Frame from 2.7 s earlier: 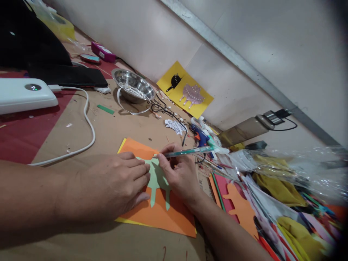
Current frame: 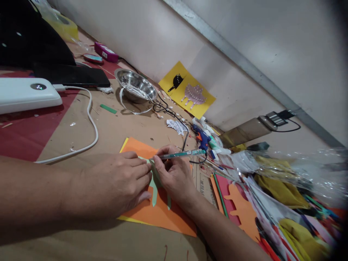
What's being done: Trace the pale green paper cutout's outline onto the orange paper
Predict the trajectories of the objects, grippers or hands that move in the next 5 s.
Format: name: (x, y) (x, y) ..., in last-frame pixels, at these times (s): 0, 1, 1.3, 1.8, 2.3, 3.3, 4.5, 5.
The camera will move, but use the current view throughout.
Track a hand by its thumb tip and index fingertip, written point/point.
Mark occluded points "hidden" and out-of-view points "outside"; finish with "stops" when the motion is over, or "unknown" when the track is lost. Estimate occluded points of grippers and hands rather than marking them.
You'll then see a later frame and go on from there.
teal patterned pen: (178, 154) (186, 151) (183, 151) (186, 152) (185, 151) (183, 151) stops
right hand: (155, 156)/(156, 160) (160, 150)/(162, 155) (157, 152)/(160, 157) (163, 151)/(164, 156) (161, 151)/(163, 156) (161, 150)/(162, 155) (161, 152)/(161, 157) (160, 154)/(161, 158)

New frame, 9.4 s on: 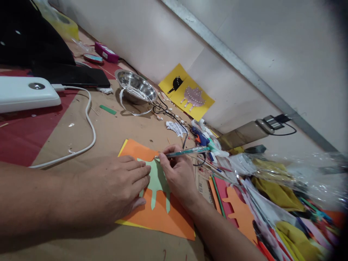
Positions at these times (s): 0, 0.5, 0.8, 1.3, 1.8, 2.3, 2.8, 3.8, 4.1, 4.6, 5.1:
teal patterned pen: (182, 152) (182, 151) (182, 151) (183, 151) (182, 151) (183, 151) (184, 151) (185, 151) (188, 152) (190, 149) (189, 147)
left hand: (148, 193)/(151, 187) (148, 193)/(150, 187) (148, 194)/(153, 189) (148, 192)/(152, 189) (149, 193)/(150, 188) (148, 191)/(150, 188) (148, 193)/(151, 189) (147, 192)/(151, 190) (147, 192)/(150, 190) (153, 200)/(146, 186) (158, 194)/(153, 181)
right hand: (160, 154)/(162, 160) (160, 152)/(163, 158) (161, 151)/(163, 158) (162, 151)/(164, 157) (161, 151)/(163, 157) (163, 150)/(165, 157) (163, 150)/(165, 157) (164, 151)/(167, 159) (167, 150)/(169, 158) (168, 146)/(173, 152) (169, 145)/(172, 151)

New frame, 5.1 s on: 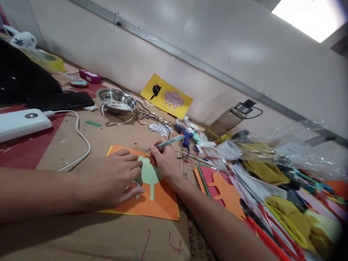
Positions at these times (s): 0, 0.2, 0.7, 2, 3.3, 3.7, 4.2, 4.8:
right hand: (149, 145)/(153, 149) (151, 147)/(155, 152) (149, 150)/(151, 155) (148, 152)/(149, 157) stops

